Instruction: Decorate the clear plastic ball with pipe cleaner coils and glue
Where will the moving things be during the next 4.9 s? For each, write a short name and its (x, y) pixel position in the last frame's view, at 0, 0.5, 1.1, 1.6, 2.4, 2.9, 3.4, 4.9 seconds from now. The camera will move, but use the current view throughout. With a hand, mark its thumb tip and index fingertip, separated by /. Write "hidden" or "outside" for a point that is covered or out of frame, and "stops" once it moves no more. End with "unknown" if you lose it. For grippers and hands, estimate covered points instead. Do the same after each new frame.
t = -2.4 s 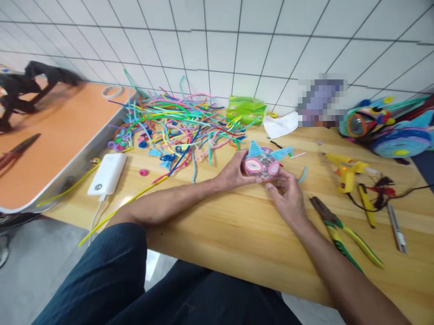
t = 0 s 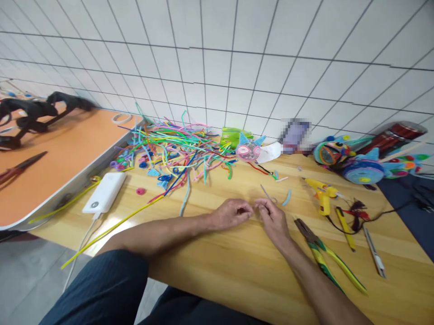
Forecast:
left hand: (251, 214)/(251, 218) (255, 227)/(255, 227) (255, 239)/(251, 241) (259, 239)/(252, 235) (260, 221)/(258, 219) unknown
right hand: (259, 205)/(254, 203) (261, 207)/(256, 207) (253, 216)/(245, 216) (253, 215)/(245, 215) (250, 217)/(249, 220) (249, 214)/(244, 216) (249, 213)/(244, 216) (255, 208)/(254, 210)

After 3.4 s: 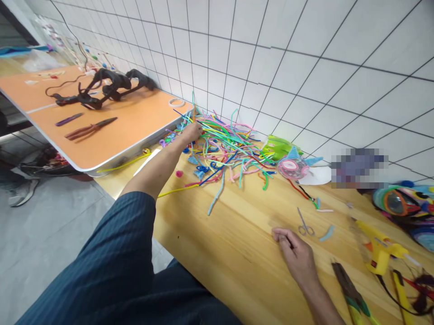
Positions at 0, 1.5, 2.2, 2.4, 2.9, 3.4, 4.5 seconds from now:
right hand: (280, 234)/(273, 234) (290, 233)/(288, 234) (287, 234)/(286, 237) (287, 233)/(286, 236) (287, 232)/(285, 235) (291, 231)/(290, 236) (372, 239)/(357, 233)

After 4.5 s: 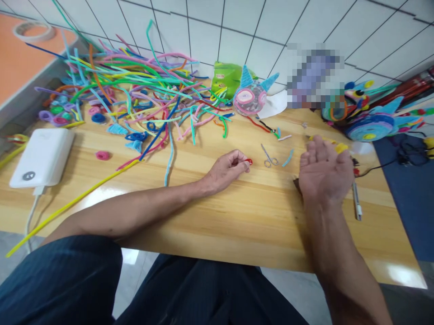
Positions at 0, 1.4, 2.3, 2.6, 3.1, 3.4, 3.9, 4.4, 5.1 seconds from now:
short red pipe cleaner: (249, 162) (259, 168) (257, 172) (255, 172) (256, 175) (255, 173) (252, 177) (260, 172) (257, 179)
left hand: (250, 163)/(245, 166) (258, 173)/(252, 171) (257, 176)/(250, 177) (254, 172)/(249, 177) (253, 170)/(249, 175) (252, 166)/(246, 169) (247, 173)/(244, 174) (246, 179)/(246, 178) (253, 177)/(249, 178)
right hand: (325, 147)/(312, 147) (257, 170)/(259, 171) (257, 174)/(255, 173) (256, 173)/(252, 175) (255, 171)/(255, 177) (255, 173)/(255, 175) (253, 178)/(253, 173) (263, 168)/(263, 169) (253, 181)/(255, 188)

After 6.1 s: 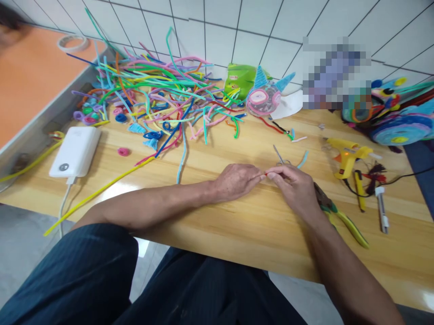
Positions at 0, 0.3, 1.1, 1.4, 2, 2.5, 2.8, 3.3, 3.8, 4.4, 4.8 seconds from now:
short red pipe cleaner: (266, 174) (275, 170) (277, 170) (273, 178) (264, 179) (269, 174) (269, 165) (273, 176) (282, 164) (282, 166) (282, 170)
left hand: (265, 177)/(256, 184) (267, 175)/(257, 186) (265, 173)/(252, 184) (266, 186)/(256, 194) (268, 170)/(265, 174) (259, 186)/(251, 187) (262, 161)/(254, 172) (265, 186)/(253, 191) (270, 169)/(259, 175) (268, 177)/(257, 181) (267, 185)/(249, 184)
right hand: (269, 173)/(265, 175) (278, 164)/(276, 166) (284, 163)/(283, 167) (286, 161)/(283, 168) (267, 171)/(264, 158) (278, 171)/(275, 177) (275, 171)/(272, 176) (279, 167)/(278, 172) (298, 158)/(289, 165) (303, 156)/(289, 162) (304, 155)/(290, 165)

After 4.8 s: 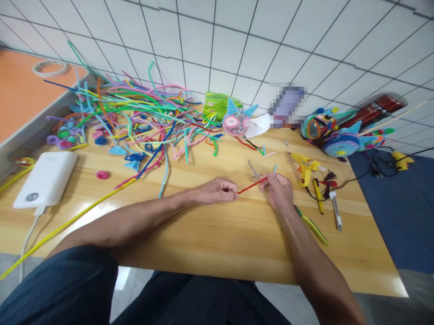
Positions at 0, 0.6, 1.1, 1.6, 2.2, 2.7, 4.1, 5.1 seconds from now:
short red pipe cleaner: (252, 185) (252, 172) (264, 187) (266, 218) (257, 202) (262, 201) (250, 190) (235, 198)
left hand: (240, 200)/(226, 200) (237, 181)/(227, 188) (242, 200)/(233, 205) (241, 227)/(230, 226) (242, 202)/(229, 206) (244, 205)/(228, 209) (231, 188)/(227, 195) (232, 191)/(222, 199)
right hand: (268, 172)/(261, 180) (272, 177)/(266, 171) (285, 170)/(282, 178) (282, 204)/(294, 219) (274, 202)/(275, 215) (284, 197)/(284, 207) (267, 196)/(266, 202) (242, 200)/(238, 206)

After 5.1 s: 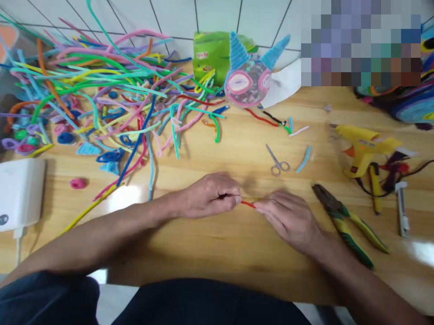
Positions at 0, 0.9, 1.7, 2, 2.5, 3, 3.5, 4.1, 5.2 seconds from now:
short red pipe cleaner: (248, 204) (247, 205) (255, 187) (258, 193) (254, 189) (256, 196) (262, 201) (258, 186) (248, 179)
left hand: (243, 199)/(229, 207) (242, 198)/(239, 200) (239, 189)/(242, 189) (243, 201)/(241, 201) (244, 196)/(246, 191) (246, 203)/(252, 197) (245, 210)/(259, 205) (243, 195)/(240, 196) (235, 166)/(233, 167)
right hand: (258, 206)/(252, 211) (260, 211)/(257, 223) (275, 189)/(271, 193) (279, 187)/(274, 191) (269, 190)/(262, 192) (269, 195)/(264, 198) (271, 191)/(270, 195) (277, 181)/(275, 182) (243, 102)/(260, 65)

